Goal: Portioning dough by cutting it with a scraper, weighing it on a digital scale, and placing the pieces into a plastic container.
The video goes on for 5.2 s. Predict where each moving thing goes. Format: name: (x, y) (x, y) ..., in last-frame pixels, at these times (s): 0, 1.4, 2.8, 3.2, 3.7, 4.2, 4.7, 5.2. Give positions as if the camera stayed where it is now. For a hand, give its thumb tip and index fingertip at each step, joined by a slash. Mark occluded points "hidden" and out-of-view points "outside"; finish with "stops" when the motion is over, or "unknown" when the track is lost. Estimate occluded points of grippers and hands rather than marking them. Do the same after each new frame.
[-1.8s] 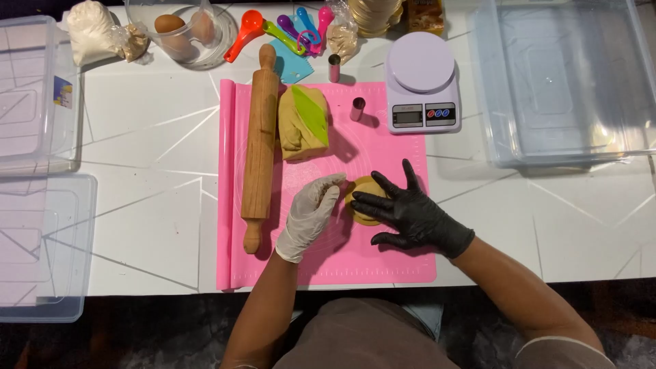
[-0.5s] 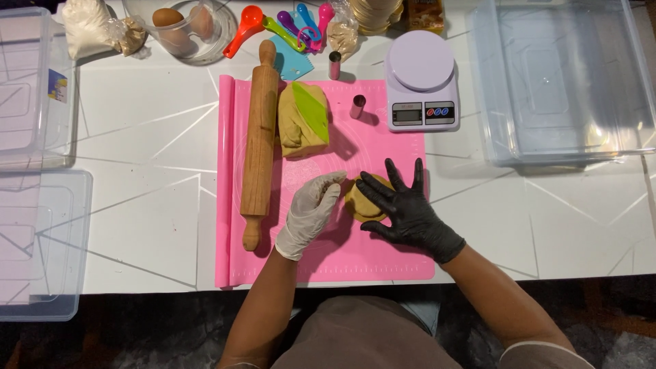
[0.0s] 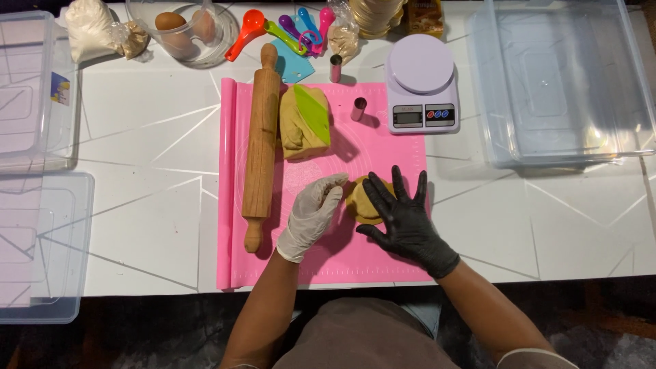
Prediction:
right hand: (356, 231)/(363, 184) (344, 237)/(358, 193) (353, 223)/(360, 190) (355, 219)/(362, 184) (345, 219)/(354, 183) (347, 228)/(353, 192) (354, 235)/(363, 193) (349, 235)/(357, 194)

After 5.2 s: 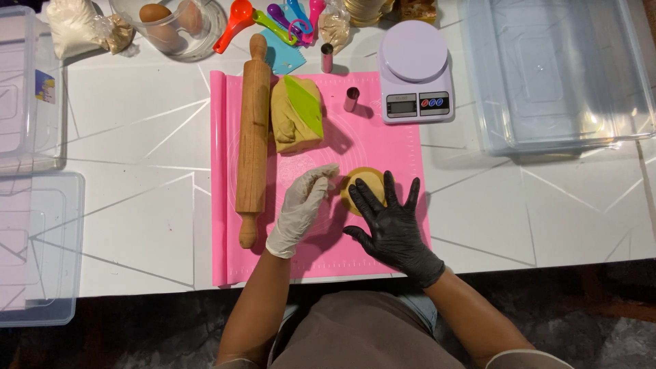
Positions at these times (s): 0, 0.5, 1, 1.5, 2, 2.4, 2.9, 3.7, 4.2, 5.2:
left hand: (325, 177)/(334, 166) (329, 178)/(335, 167) (332, 179)/(337, 168) (331, 178)/(336, 169) (336, 182)/(337, 179) stops
right hand: (344, 229)/(351, 187) (356, 210)/(357, 179) (359, 224)/(356, 190) (363, 221)/(361, 181) (351, 215)/(347, 176) (353, 223)/(351, 184) (347, 220)/(343, 184) (361, 215)/(356, 177) (366, 232)/(349, 191) (364, 233)/(352, 188)

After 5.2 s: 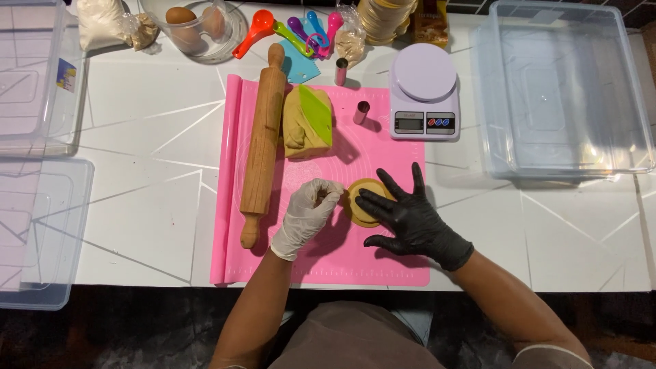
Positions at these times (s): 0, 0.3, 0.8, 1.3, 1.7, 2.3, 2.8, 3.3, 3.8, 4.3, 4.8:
right hand: (365, 245)/(356, 199) (360, 242)/(350, 201) (354, 239)/(345, 197) (366, 229)/(354, 195) (370, 225)/(358, 188) (375, 239)/(363, 204) (359, 246)/(351, 207) (365, 232)/(360, 199) (350, 229)/(350, 197) (355, 218)/(351, 188) (354, 222)/(349, 193)

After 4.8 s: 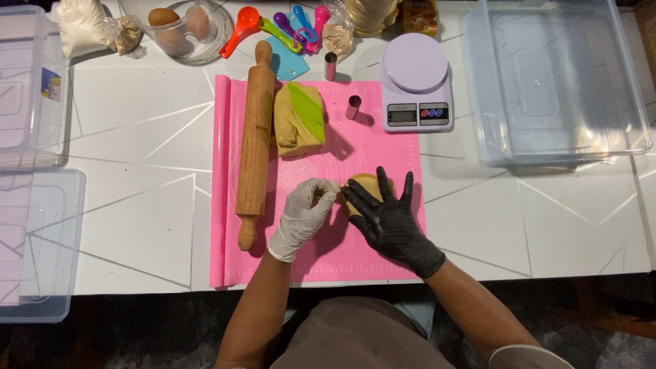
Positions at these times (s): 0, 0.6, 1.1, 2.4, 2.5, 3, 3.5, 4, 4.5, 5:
right hand: (351, 218)/(344, 188) (355, 218)/(353, 187) (360, 212)/(354, 184) (355, 209)/(349, 183) (355, 209)/(350, 183) (343, 221)/(341, 189) (347, 219)/(350, 185) (354, 212)/(356, 181) (353, 218)/(359, 182) (361, 215)/(353, 185)

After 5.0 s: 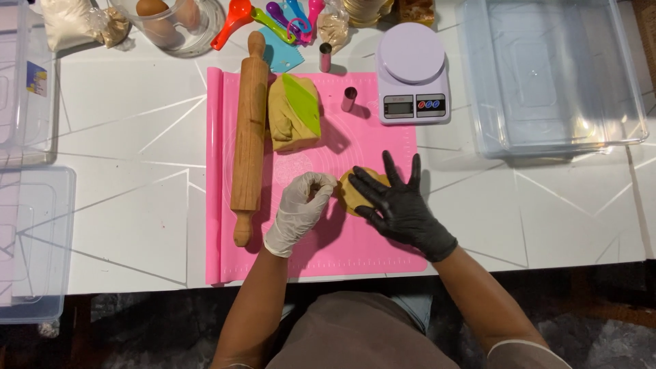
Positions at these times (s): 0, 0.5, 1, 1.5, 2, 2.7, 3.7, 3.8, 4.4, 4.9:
right hand: (358, 209)/(350, 179) (346, 209)/(338, 177) (341, 219)/(337, 185) (347, 225)/(338, 195) (362, 216)/(354, 187) (388, 189)/(370, 163) (387, 187)/(370, 168) (390, 190)/(373, 170) (387, 192)/(371, 166) (377, 199)/(362, 172)

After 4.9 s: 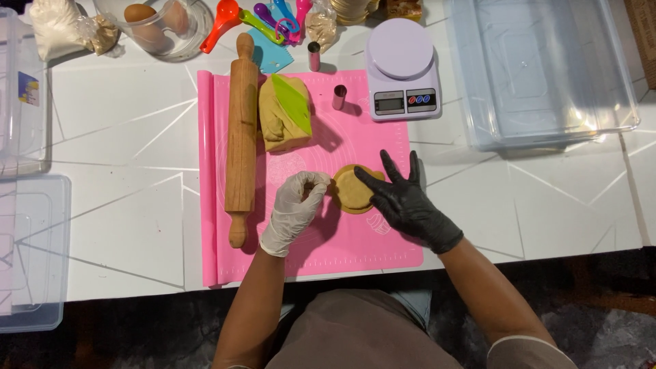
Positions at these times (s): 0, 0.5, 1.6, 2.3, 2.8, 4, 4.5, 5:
right hand: (372, 197)/(355, 171) (381, 184)/(362, 164) (381, 183)/(363, 162) (364, 210)/(356, 176) (387, 195)/(376, 164) (344, 237)/(342, 191) (341, 230)/(344, 182) (343, 240)/(347, 194)

